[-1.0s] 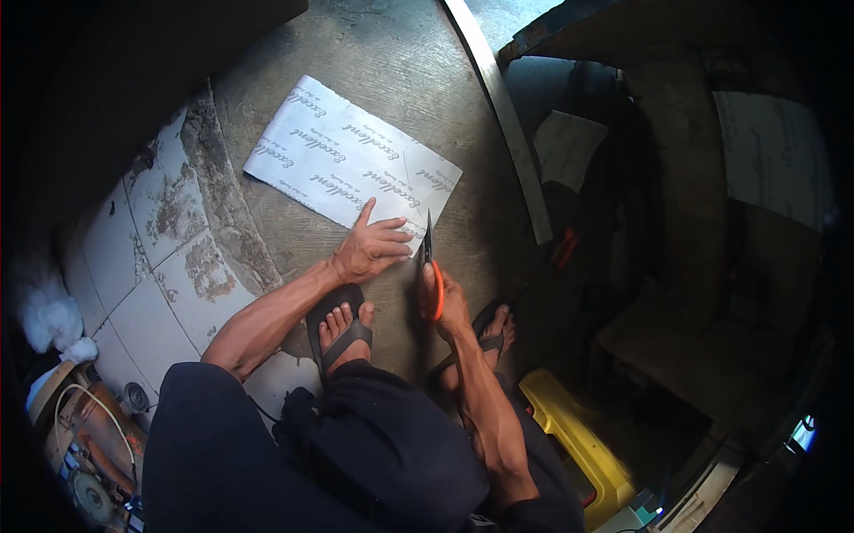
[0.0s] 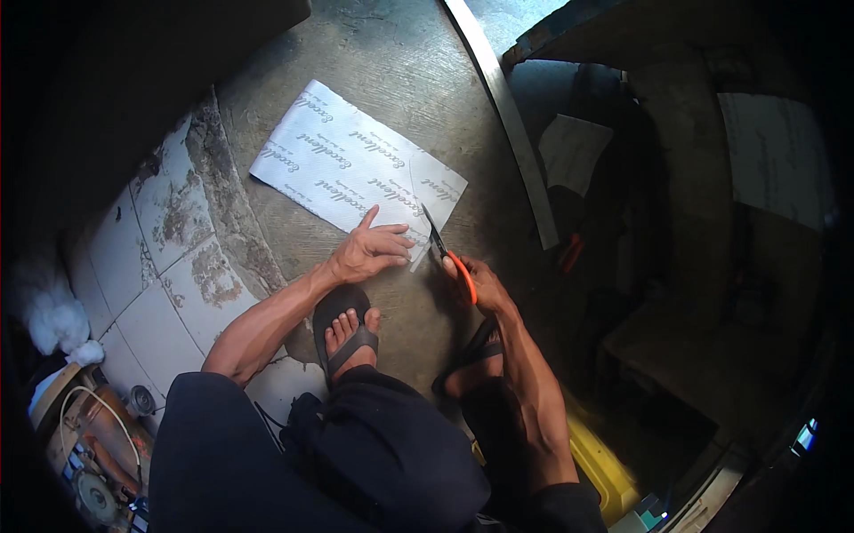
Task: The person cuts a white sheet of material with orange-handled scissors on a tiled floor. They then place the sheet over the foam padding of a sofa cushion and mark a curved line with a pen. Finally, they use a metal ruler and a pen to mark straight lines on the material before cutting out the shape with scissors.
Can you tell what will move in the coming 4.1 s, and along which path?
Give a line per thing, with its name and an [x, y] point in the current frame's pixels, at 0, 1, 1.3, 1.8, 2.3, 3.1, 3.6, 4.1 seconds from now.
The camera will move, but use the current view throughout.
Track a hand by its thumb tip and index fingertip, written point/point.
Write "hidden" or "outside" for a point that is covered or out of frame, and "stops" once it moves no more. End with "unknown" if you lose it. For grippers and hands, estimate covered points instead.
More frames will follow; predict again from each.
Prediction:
white printed sheet of material: [355, 168] [352, 165] [352, 165] [347, 169] [344, 175] [338, 176] [324, 175] [337, 166]
orange-handled scissors: [447, 253] [437, 239] [430, 233] [424, 226] [419, 223] [398, 210] [427, 218] [523, 224]
left hand: [400, 266]/[404, 260] [384, 226]/[397, 228] [376, 223]/[390, 225] [366, 219]/[380, 222] [353, 212]/[368, 211] [337, 213]/[356, 198] [292, 206]/[314, 187] [281, 191]/[299, 172]
right hand: [442, 258]/[444, 274] [431, 243]/[436, 265] [426, 235]/[432, 262] [418, 227]/[424, 255] [408, 222]/[412, 250] [392, 200]/[384, 230] [429, 202]/[432, 223] [438, 199]/[452, 192]

